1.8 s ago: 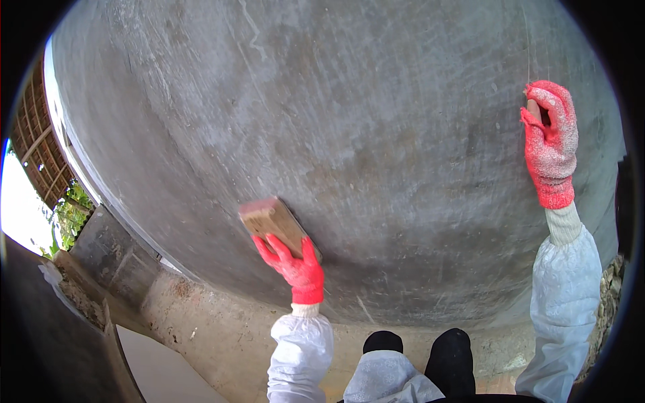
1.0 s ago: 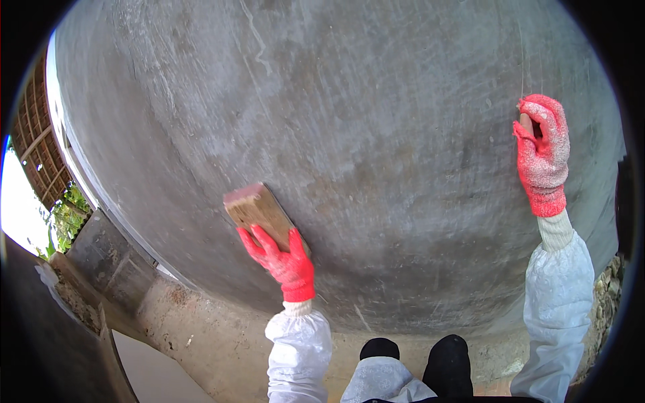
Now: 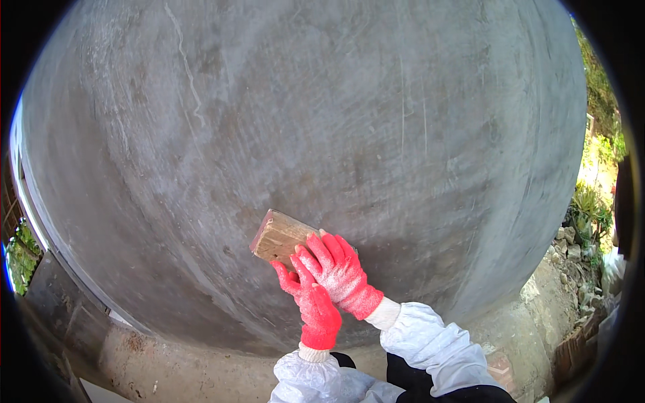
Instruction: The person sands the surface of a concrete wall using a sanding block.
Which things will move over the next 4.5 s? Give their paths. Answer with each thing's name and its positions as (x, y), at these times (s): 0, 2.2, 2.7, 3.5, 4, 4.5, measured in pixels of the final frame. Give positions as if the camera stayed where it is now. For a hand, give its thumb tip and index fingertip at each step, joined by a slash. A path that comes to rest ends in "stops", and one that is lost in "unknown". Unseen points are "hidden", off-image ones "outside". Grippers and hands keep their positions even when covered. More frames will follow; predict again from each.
wooden sanding block: (295, 243) hidden (532, 139) (408, 209) (474, 133) (484, 109)
left hand: (315, 281)/(292, 257) (269, 196)/(253, 174) (262, 201)/(245, 183) (240, 213)/(222, 194) stops

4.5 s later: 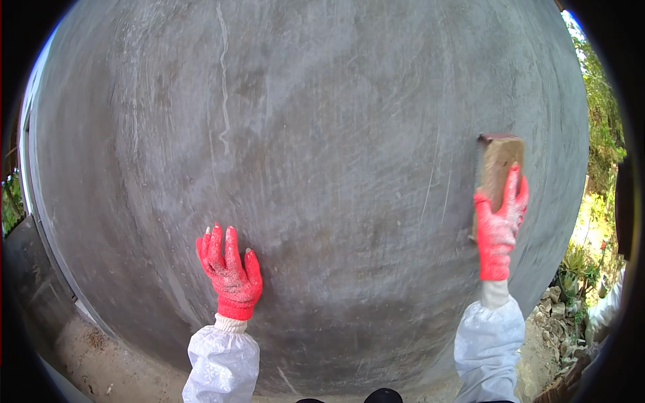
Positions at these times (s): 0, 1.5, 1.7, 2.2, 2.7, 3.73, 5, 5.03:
wooden sanding block: (498, 183) (541, 199) (537, 196) (529, 190) (550, 186) (543, 160) (328, 281) (328, 265)
right hand: (477, 205)/(511, 172) (517, 209)/(546, 193) (465, 249)/(492, 219) (507, 207)/(537, 190) (535, 186)/(556, 182) (516, 174)/(547, 155) (339, 301)/(308, 280) (342, 286)/(314, 257)

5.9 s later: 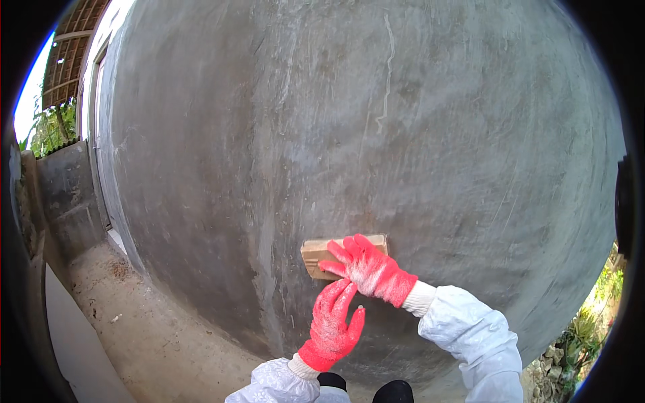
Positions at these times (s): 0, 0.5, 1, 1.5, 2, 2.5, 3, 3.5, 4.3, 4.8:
wooden sanding block: (343, 257) (338, 204) (319, 111) (297, 153) (271, 162) (283, 176) (303, 194) (308, 219) (314, 172) (313, 159)
left hand: (356, 310)/(353, 284) (367, 263)/(342, 234) (353, 144)/(322, 108) (314, 188)/(299, 152) (286, 182)/(267, 150) (294, 191)/(278, 158) (315, 215)/(306, 182) (320, 236)/(310, 208) (323, 200)/(312, 166) (324, 187)/(313, 153)
right hand: (354, 264)/(330, 237) (350, 229)/(343, 192) (480, 187)/(483, 158) (492, 202)/(493, 174) (495, 206)/(498, 177) (495, 205)/(497, 179) (494, 203)/(497, 178) stops

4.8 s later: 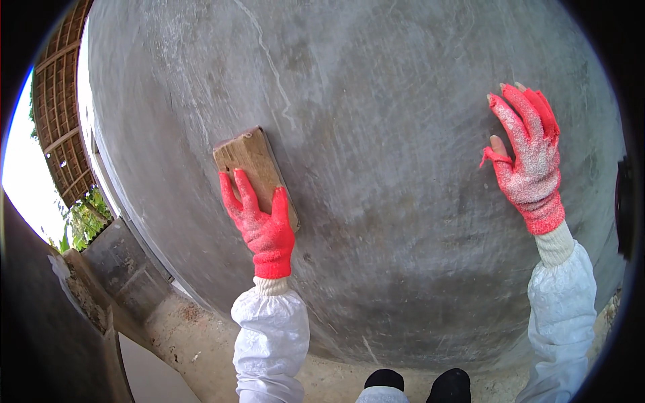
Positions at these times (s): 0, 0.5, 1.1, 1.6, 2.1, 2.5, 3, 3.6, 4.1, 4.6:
wooden sanding block: (255, 182) (252, 159) (308, 182) (373, 160) (337, 181) (258, 181) (240, 179) (265, 225) (251, 178) (288, 230)
left hand: (285, 202)/(247, 178) (280, 176)/(238, 151) (338, 204)/(296, 177) (418, 191)/(386, 151) (384, 201)/(341, 172) (299, 185)/(252, 167) (272, 185)/(228, 168) (297, 238)/(257, 222) (282, 189)/(239, 166) (313, 240)/(276, 221)
right hand: (500, 139)/(494, 101) (497, 140)/(494, 100) (495, 138)/(495, 99) (499, 136)/(498, 97) (508, 129)/(502, 91) (511, 128)/(502, 92) (516, 120)/(504, 86) (524, 118)/(510, 85) (521, 126)/(509, 91) (514, 127)/(505, 91)

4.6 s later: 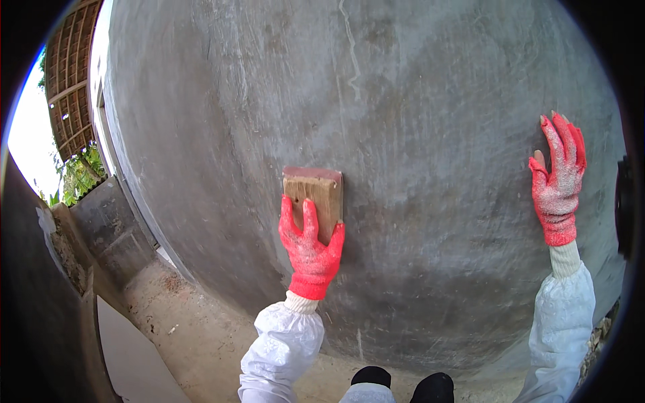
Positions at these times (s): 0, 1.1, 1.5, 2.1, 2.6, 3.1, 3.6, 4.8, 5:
wooden sanding block: (313, 209) (343, 297) (328, 259) (322, 196) (306, 152) (286, 126) (328, 176) (311, 164) (352, 253)
left hand: (334, 223)/(305, 196) (357, 302)/(335, 291) (349, 277)/(323, 261) (341, 219)/(312, 190) (330, 177)/(296, 141) (312, 147)/(274, 110) (350, 194)/(320, 159) (333, 184)/(300, 148) (365, 262)/(344, 240)

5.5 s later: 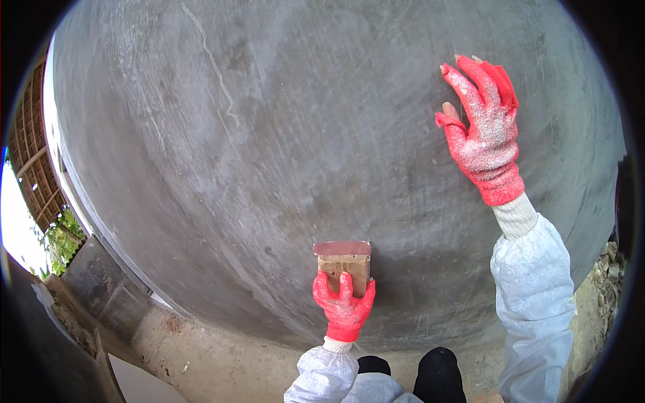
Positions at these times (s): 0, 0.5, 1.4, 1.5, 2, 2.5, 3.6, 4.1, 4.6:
wooden sanding block: (343, 270) (363, 248) (404, 261) (398, 238) (436, 249) (461, 251) (514, 211) (540, 223) (560, 217)
left hand: (364, 272)/(338, 261) (391, 262)/(360, 244) (342, 309)/(328, 288) (347, 312)/(335, 291) (363, 318)/(359, 297) (385, 314)/(384, 292) (402, 267)/(398, 244) (390, 222)/(377, 198) (385, 223)/(373, 199)
right hand: (449, 107)/(447, 72) (404, 282)/(414, 253) (387, 279)/(412, 253) (386, 269)/(407, 236) (412, 275)/(438, 246) (439, 273)/(467, 245) (489, 238)/(526, 204) (513, 240)/(553, 212) (538, 225)/(574, 197)

